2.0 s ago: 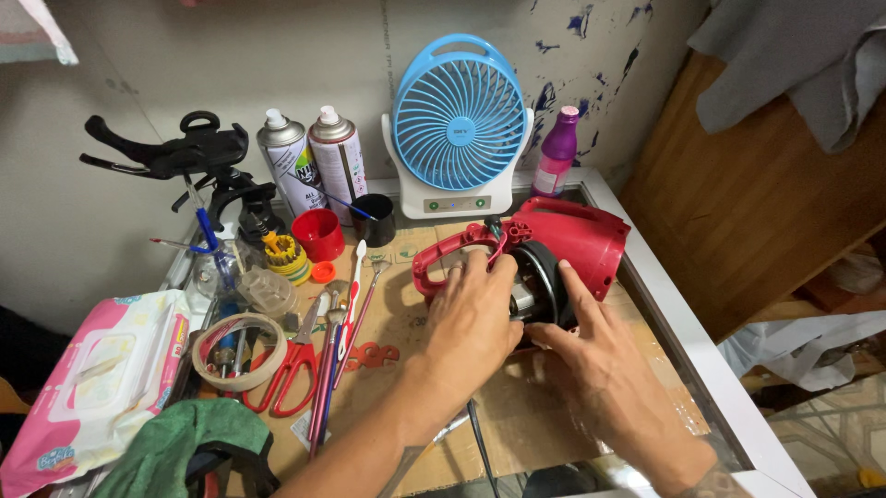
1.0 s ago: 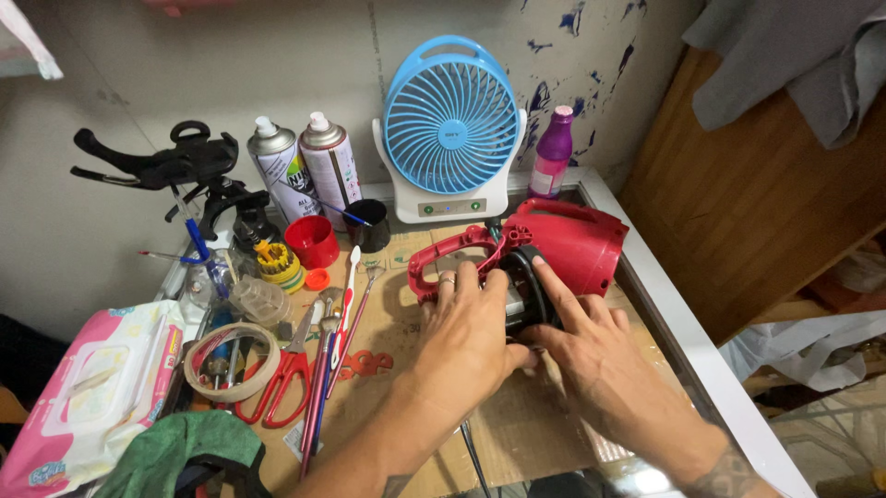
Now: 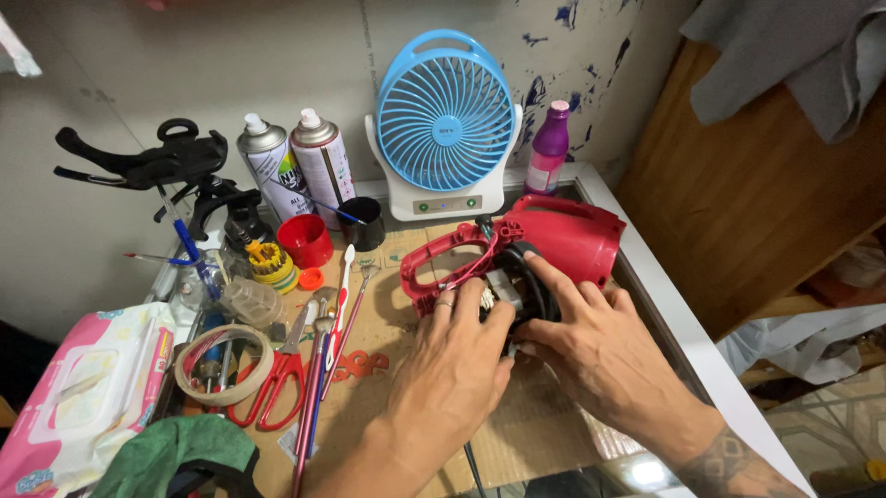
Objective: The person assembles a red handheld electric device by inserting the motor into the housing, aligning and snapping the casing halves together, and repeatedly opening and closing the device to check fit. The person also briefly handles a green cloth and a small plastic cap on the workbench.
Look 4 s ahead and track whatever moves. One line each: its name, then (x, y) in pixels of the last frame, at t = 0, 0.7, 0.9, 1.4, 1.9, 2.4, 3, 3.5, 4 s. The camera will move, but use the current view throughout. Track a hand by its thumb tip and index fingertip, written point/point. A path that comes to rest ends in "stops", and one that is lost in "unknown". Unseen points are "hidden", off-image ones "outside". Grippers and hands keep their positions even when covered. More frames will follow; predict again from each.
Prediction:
left hand: (510, 363)/(505, 308) (515, 352)/(511, 340) (508, 348)/(506, 347) (497, 345)/(504, 334) (490, 336)/(496, 326) (522, 355)/(486, 350) (477, 342)/(479, 345) (479, 338)/(483, 334) (497, 340)/(493, 333)
right hand: (527, 354)/(522, 335) (532, 355)/(528, 338) (535, 362)/(529, 340) (537, 361)/(529, 337) (519, 368)/(515, 283) (521, 366)/(513, 281) (511, 366)/(520, 281) stops

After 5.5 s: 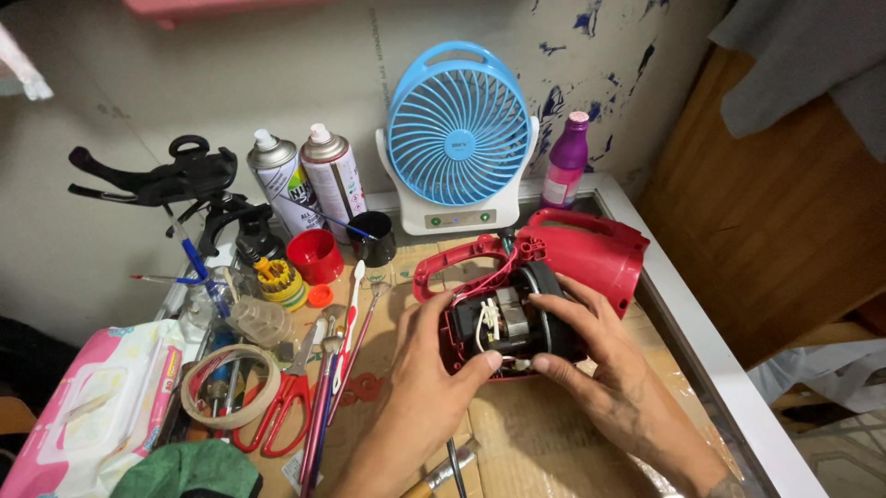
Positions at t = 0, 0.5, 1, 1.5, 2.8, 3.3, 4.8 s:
left hand: (493, 359)/(450, 291) (488, 364)/(441, 303) (487, 384)/(449, 300) (481, 381)/(449, 297) (476, 374)/(452, 294) stops
right hand: (541, 367)/(532, 300) (531, 382)/(525, 355) (526, 378)/(526, 361) (522, 372)/(507, 358) (522, 366)/(528, 349) (512, 367)/(521, 348) (515, 365)/(516, 340)

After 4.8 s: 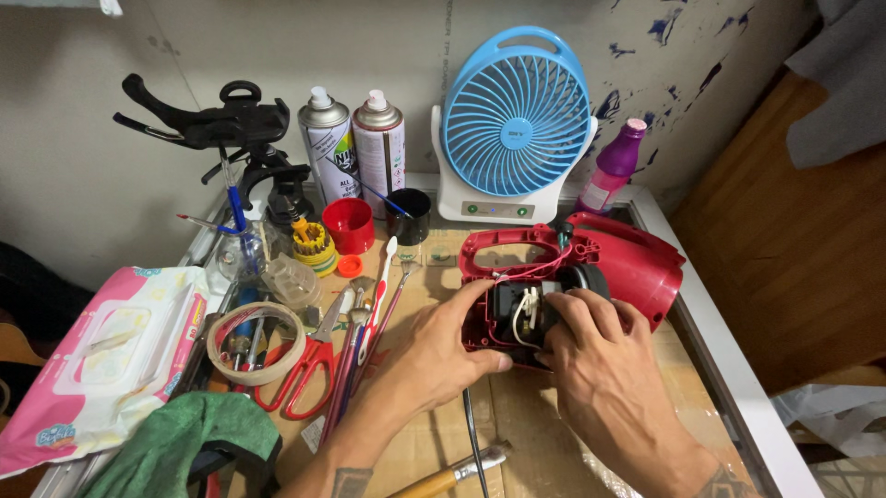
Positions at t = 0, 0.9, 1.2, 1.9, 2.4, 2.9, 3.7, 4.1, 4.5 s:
left hand: (510, 365)/(491, 279) (507, 364)/(488, 279) (506, 362)/(491, 283) (529, 351)/(494, 278) (529, 349)/(487, 273) (531, 351)/(485, 274) (528, 352)/(485, 271) (537, 354)/(475, 271) (500, 345)/(465, 266)
right hand: (551, 361)/(554, 337) (587, 379)/(547, 352) (565, 378)/(550, 355) (549, 357)/(594, 284) (572, 363)/(594, 291) (554, 363)/(595, 299) (562, 363)/(562, 351) (558, 367)/(560, 347) (556, 370)/(556, 347)

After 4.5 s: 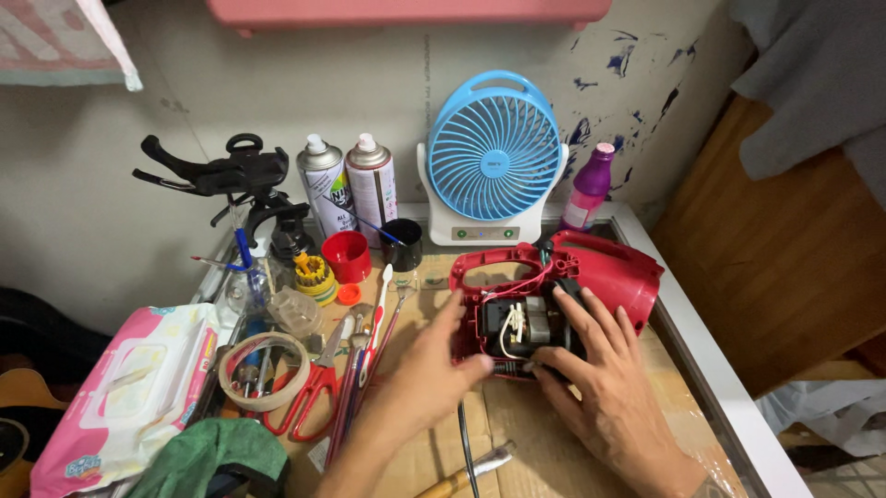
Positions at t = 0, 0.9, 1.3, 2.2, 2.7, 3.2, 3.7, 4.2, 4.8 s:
red casing cover half: (612, 277) (612, 277) (612, 277) (614, 283) (614, 279) (577, 261) stops
left hand: (489, 359)/(454, 287) (476, 372)/(460, 325) (450, 334)/(436, 309) (430, 311)/(416, 288) (472, 278)/(445, 252) (477, 285)/(451, 245) (489, 286)/(449, 246) stops
right hand: (541, 378)/(539, 356) (541, 380)/(540, 360) (620, 317)/(646, 241) (609, 339)/(638, 253) (622, 311)/(626, 260) (540, 263)/(545, 256) (528, 270)/(539, 253) (528, 283)/(543, 254) (515, 282)/(522, 251)

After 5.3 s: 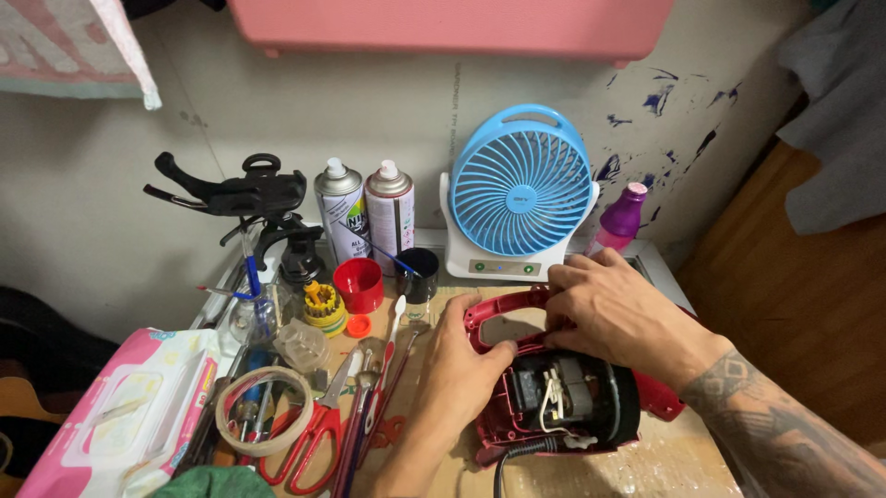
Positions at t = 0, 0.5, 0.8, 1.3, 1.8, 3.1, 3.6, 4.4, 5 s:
open red housing half with motor: (550, 379) (552, 378) (552, 375) (552, 376) (552, 375) (556, 380) (559, 382) (558, 387) (549, 403)
left hand: (511, 343)/(472, 294) (510, 347)/(475, 295) (507, 341)/(472, 298) (485, 318)/(478, 298) (484, 316)/(483, 295) (485, 317)/(485, 297) (487, 318)/(489, 296) (491, 319)/(496, 296) (488, 305)/(488, 291)
right hand: (552, 345)/(553, 326) (551, 339)/(538, 306) (547, 334)/(532, 302) (596, 284)/(581, 264) (575, 287)/(567, 284) (573, 298)/(559, 286) (575, 302)/(562, 291) (582, 308)/(570, 298) (598, 325)/(585, 311)

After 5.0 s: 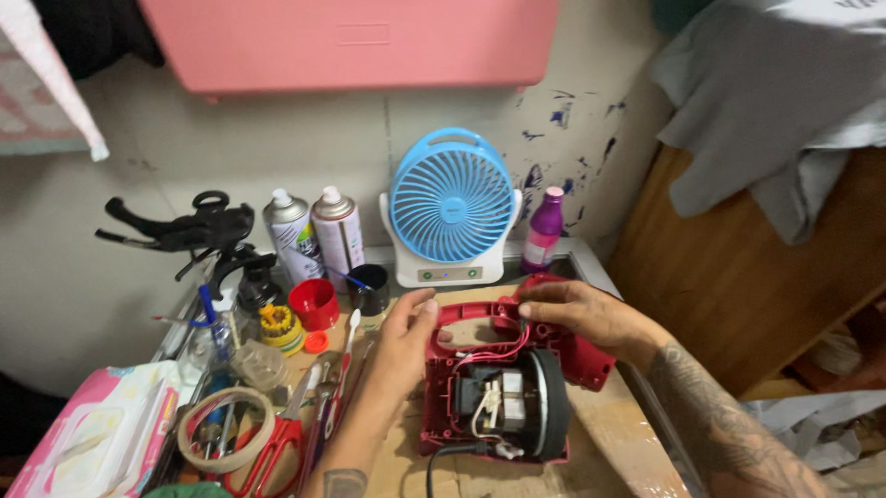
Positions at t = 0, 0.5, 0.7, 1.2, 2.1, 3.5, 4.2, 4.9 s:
open red housing half with motor: (494, 385) (508, 398) (510, 403) (508, 409) (512, 407) (517, 406) (515, 407) (509, 406)
red casing cover half: (579, 349) (579, 349) (579, 349) (579, 349) (579, 349) (598, 308) (577, 308) (599, 246)
left hand: (433, 304)/(435, 293) (567, 271)/(557, 247) (609, 303)/(611, 259) (552, 362)/(539, 296) (553, 358)/(551, 313) (561, 311)/(578, 268) (554, 315)/(519, 306) (577, 228)/(549, 196)
right hand: (527, 309)/(520, 300) (547, 319)/(540, 312) (558, 324)/(552, 323) (553, 322)/(555, 322) (554, 323)/(562, 321) (562, 323)/(562, 317) (559, 326)/(549, 318) (554, 325)/(537, 322)

